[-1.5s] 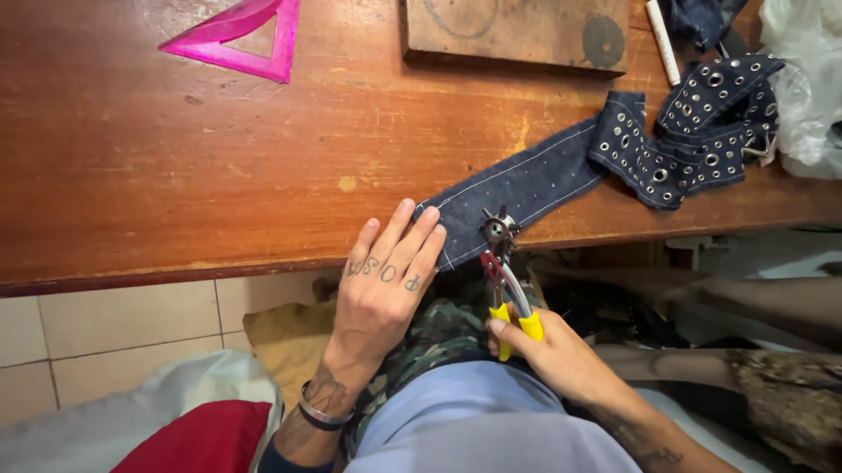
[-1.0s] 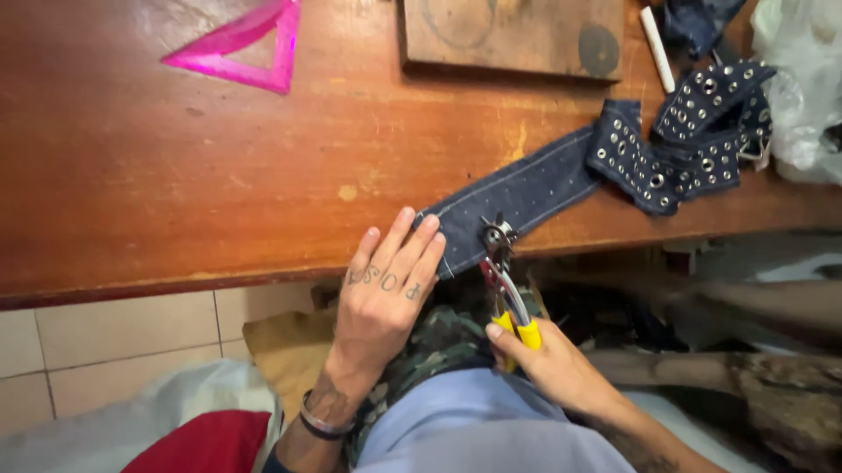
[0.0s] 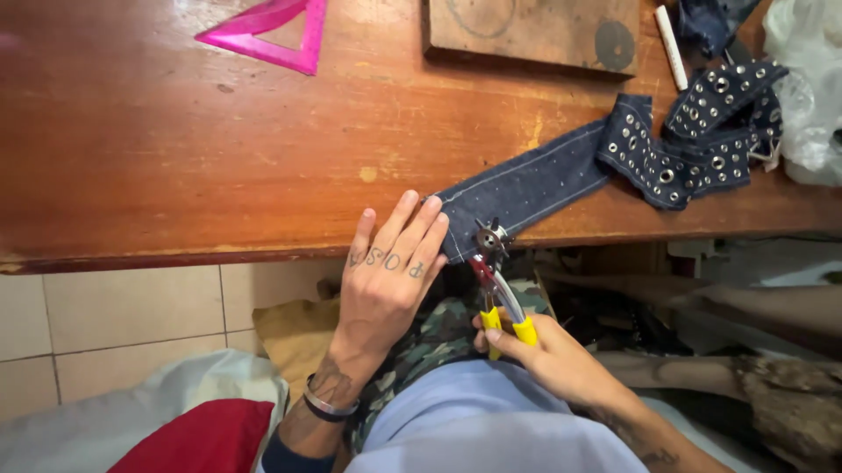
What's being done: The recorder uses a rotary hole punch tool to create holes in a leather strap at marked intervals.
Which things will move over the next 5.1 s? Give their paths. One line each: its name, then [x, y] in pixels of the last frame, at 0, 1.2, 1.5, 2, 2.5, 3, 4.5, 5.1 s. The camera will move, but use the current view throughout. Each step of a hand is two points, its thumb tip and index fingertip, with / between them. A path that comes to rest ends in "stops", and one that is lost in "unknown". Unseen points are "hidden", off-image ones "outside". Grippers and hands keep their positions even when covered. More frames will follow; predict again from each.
rotary hole punch pliers with yellow handles: [496, 282] [494, 285] [494, 290] [484, 290] [478, 284] [507, 292] [645, 201] [551, 220]
dark denim belt with metal eyelets: [585, 158] [584, 162] [588, 167] [588, 167] [588, 167] [588, 167] [413, 167] [407, 218]
left hand: [437, 255]/[442, 217] [439, 259]/[442, 224] [439, 312]/[423, 297] [537, 339]/[536, 336] [532, 336]/[530, 324] [391, 286]/[376, 278] [267, 161]/[268, 149] [364, 253]/[365, 211]
right hand: [489, 333]/[480, 343] [476, 340]/[501, 365] [475, 340]/[502, 362] [473, 345]/[472, 326] [475, 340]/[469, 308] [515, 352]/[475, 345] [598, 270]/[569, 237] [572, 274]/[560, 264]

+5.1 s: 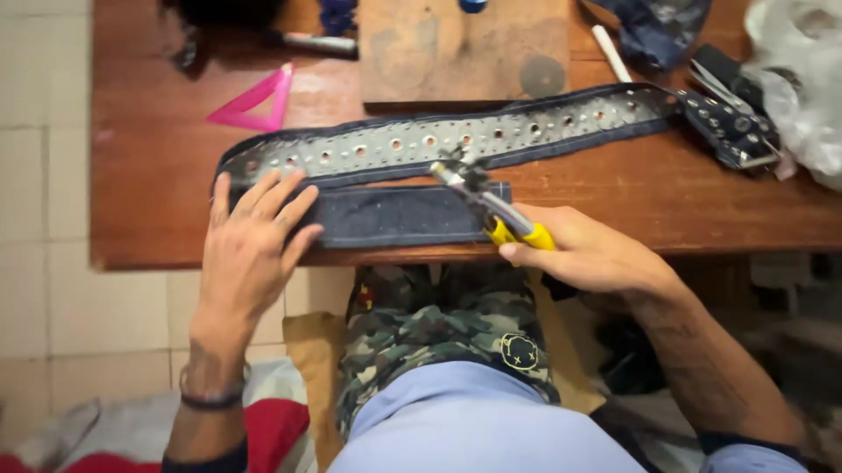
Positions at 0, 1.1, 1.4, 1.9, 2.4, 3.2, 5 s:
rotary hole punch pliers with yellow handles: [487, 204] [540, 301] [547, 292] [552, 290] [549, 288] [553, 295] [541, 292]
dark denim belt with metal eyelets: [382, 210] [428, 207] [429, 202] [427, 194] [428, 193] [426, 194] [427, 177]
left hand: [318, 225]/[316, 190] [483, 243]/[499, 219] [484, 245]/[501, 224] [484, 244]/[500, 223] [486, 249]/[502, 226] [482, 248]/[490, 226] [492, 248]/[493, 231]
right hand: [505, 253]/[502, 247] [531, 354]/[526, 333] [532, 336]/[524, 321] [532, 329]/[523, 334] [509, 321]/[520, 346] [525, 330]/[511, 325] [517, 321]/[509, 344]

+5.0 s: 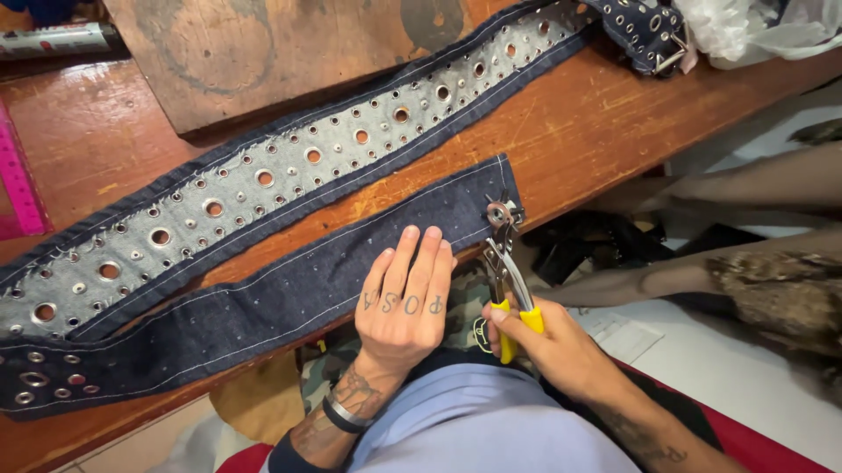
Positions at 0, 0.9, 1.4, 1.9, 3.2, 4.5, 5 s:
rotary hole punch pliers with yellow handles: [505, 269] [499, 257] [511, 250] [532, 251] [525, 247] [524, 258] [508, 263]
dark denim belt with metal eyelets: [353, 252] [383, 259] [383, 259] [383, 259] [419, 213] [397, 231] [396, 231]
left hand: [447, 260]/[442, 241] [536, 287]/[515, 279] [546, 272]/[524, 275] [530, 299]/[514, 263] [414, 283]/[438, 237] [411, 286]/[428, 245] [414, 283]/[431, 242]
right hand: [493, 312]/[492, 335] [489, 317]/[491, 313] [499, 326]/[494, 311] [524, 313]/[519, 315] [520, 297]/[507, 301] [514, 304]/[497, 295] [502, 308]/[487, 310]

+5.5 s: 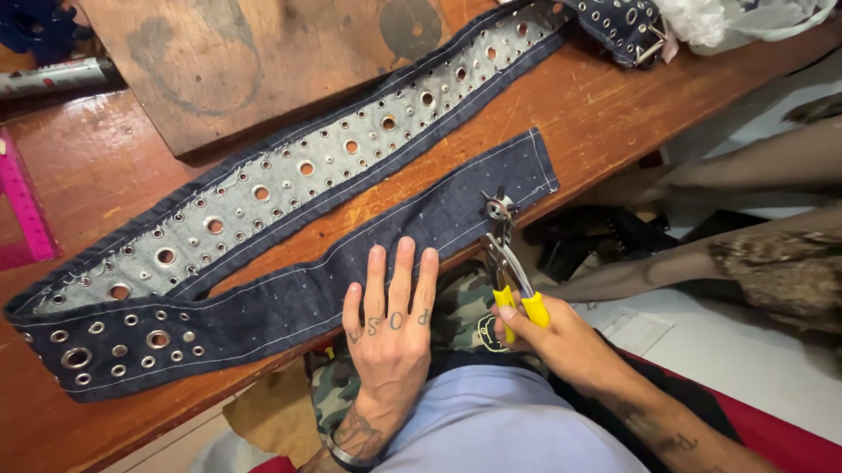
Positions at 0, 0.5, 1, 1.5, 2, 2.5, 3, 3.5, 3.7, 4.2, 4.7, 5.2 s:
rotary hole punch pliers with yellow handles: [507, 263] [508, 264] [509, 260] [489, 270] [487, 269] [492, 272] [496, 258] [477, 273] [480, 273] [478, 275] [486, 278] [486, 262]
left hand: [413, 291]/[427, 248] [413, 292]/[426, 250] [394, 300]/[403, 260] [390, 300]/[401, 256] [392, 301]/[401, 256] [382, 297]/[379, 261] [370, 300]/[366, 263] [371, 300]/[366, 258] [369, 298]/[364, 257] [369, 299]/[363, 258] [347, 309]/[332, 276] [399, 347]/[390, 334]
right hand: [504, 308]/[494, 318] [487, 312]/[502, 323] [500, 309]/[487, 308] [487, 321]/[477, 327] [486, 319]/[479, 322] [481, 318]/[496, 340] [487, 312]/[482, 312] [476, 323]/[469, 325] [476, 322]/[473, 333] [473, 324]/[484, 345] [466, 327]/[487, 346] [469, 326]/[482, 339]

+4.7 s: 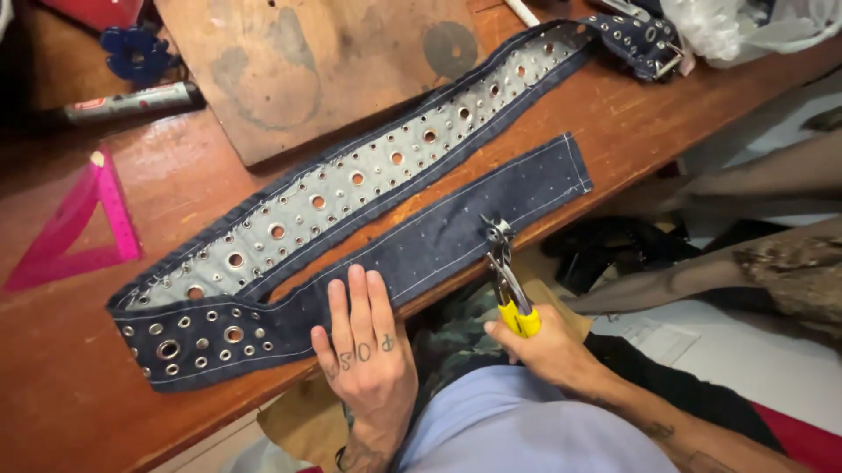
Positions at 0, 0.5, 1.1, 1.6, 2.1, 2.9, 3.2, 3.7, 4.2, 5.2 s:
rotary hole punch pliers with yellow handles: [507, 280] [508, 265] [502, 273] [501, 271] [494, 267] [508, 265] [501, 261] [500, 268] [504, 273] [506, 273]
dark denim belt with metal eyelets: [418, 247] [417, 236] [417, 236] [417, 236] [417, 236] [437, 215] [440, 204] [441, 229] [455, 208] [446, 219]
left hand: [380, 302]/[368, 270] [428, 339]/[422, 324] [547, 312]/[522, 290] [531, 331]/[529, 327] [542, 327]/[531, 331] [470, 256]/[467, 227] [467, 254]/[476, 218] [464, 271]/[478, 238] [491, 238]/[488, 222] [472, 277]/[484, 246]
right hand: [488, 327]/[508, 346] [491, 325]/[503, 338] [501, 344]/[497, 322] [497, 353]/[502, 344] [503, 354]/[508, 330] [519, 321]/[491, 315] [513, 323]/[492, 319] [523, 323]/[497, 318] [524, 323]/[498, 319] [524, 326]/[503, 324]

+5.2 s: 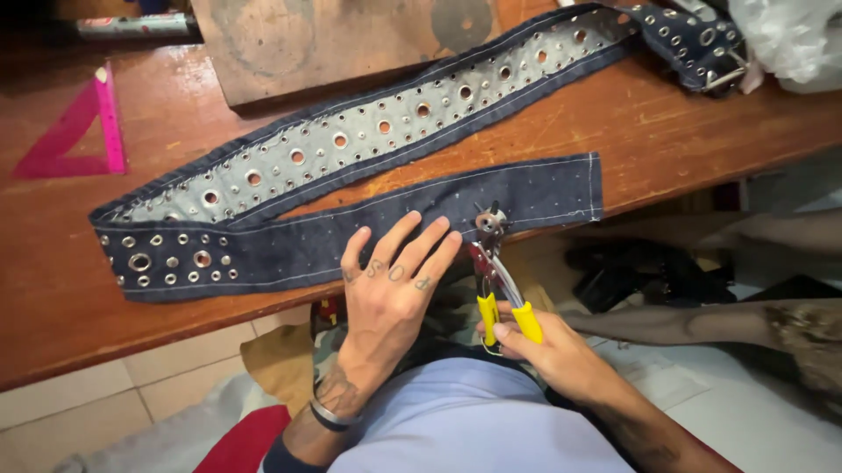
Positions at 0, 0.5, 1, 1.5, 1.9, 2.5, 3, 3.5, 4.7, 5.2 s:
rotary hole punch pliers with yellow handles: [493, 272] [496, 273] [490, 277] [492, 276] [495, 276] [490, 288] [487, 280] [546, 267] [530, 264] [531, 265]
dark denim belt with metal eyelets: [428, 204] [423, 202] [430, 205] [430, 203] [428, 201] [423, 223] [423, 223] [423, 223] [475, 196] [477, 196]
left hand: [439, 266]/[455, 236] [438, 270]/[465, 233] [411, 275]/[437, 239] [422, 273]/[444, 238] [423, 272]/[445, 237] [468, 331]/[461, 299] [495, 335]/[485, 338] [510, 342]/[509, 312] [431, 270]/[442, 231] [433, 269]/[442, 231]
right hand: [498, 329]/[481, 323] [495, 329]/[482, 325] [492, 331]/[481, 316] [488, 328]/[474, 325] [485, 328]/[478, 332] [461, 354]/[473, 351] [465, 351]/[475, 339] [525, 324]/[530, 333] [517, 312]/[505, 318] [513, 313]/[509, 317]

